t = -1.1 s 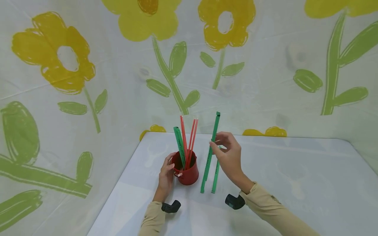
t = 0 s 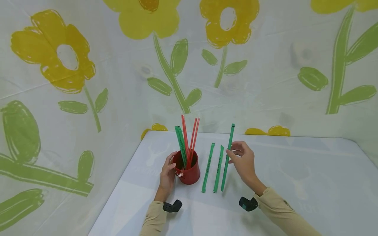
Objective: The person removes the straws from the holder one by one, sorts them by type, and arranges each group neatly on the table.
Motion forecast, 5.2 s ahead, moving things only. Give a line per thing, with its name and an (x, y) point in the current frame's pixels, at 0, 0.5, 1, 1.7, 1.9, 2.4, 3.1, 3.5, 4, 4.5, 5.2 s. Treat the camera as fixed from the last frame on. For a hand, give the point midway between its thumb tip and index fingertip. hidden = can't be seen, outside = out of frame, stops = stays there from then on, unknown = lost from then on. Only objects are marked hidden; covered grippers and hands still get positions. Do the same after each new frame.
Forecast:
green wrapped straw: (228, 157) (230, 162) (230, 165) (230, 168) (229, 169) (229, 171) stops
right hand: (228, 148) (230, 151) (231, 153) (231, 156) (231, 157) (230, 160) (230, 162) (229, 161) (227, 155) (220, 150) (209, 145)

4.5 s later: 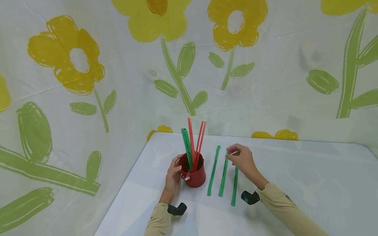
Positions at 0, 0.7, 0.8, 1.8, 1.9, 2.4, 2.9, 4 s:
right hand: (226, 153) (215, 147) (214, 147) (197, 143) (195, 142) (189, 141) (184, 143) (182, 148)

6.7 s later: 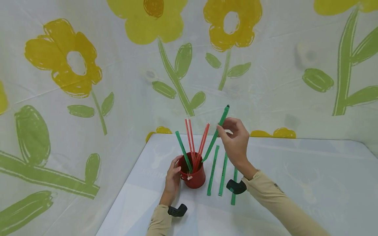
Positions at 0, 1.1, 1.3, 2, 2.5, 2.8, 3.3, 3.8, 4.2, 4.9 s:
green wrapped straw: (216, 134) (237, 144) (238, 148) (246, 161) (248, 174) (248, 177) stops
right hand: (220, 124) (240, 131) (242, 133) (248, 143) (247, 156) (247, 161) (250, 161) (239, 148) (224, 141) (200, 142)

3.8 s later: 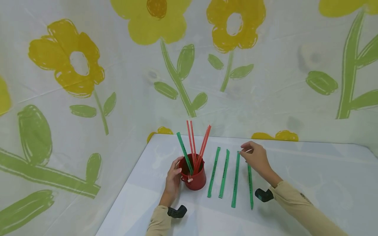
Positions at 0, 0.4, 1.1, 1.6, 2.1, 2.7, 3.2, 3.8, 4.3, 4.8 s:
green wrapped straw: (185, 153) (185, 153) (185, 153) (185, 153) (185, 153) (184, 154) (185, 153) (186, 145) (192, 136) (203, 132)
right hand: (240, 150) (226, 142) (201, 143) (188, 144) (183, 145) (183, 150) (182, 150) (184, 140) (191, 132) (203, 125)

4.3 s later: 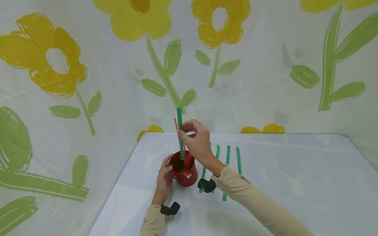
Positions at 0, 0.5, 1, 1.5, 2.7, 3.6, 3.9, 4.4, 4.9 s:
green wrapped straw: (181, 134) (191, 129) (205, 131) (218, 136) (247, 157) (254, 169) (253, 171) (252, 173) (250, 175)
right hand: (179, 129) (191, 122) (205, 121) (218, 124) (247, 142) (252, 154) (252, 156) (250, 159) (249, 160)

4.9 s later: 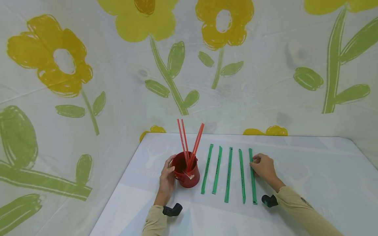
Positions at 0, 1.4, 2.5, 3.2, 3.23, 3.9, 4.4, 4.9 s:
red straw in clear wrapper: (190, 174) (190, 174) (190, 174) (188, 175) (188, 175) (187, 172) (188, 164) (199, 150)
right hand: (252, 162) (229, 155) (192, 169) (185, 174) (185, 173) (182, 174) (185, 165) (198, 150)

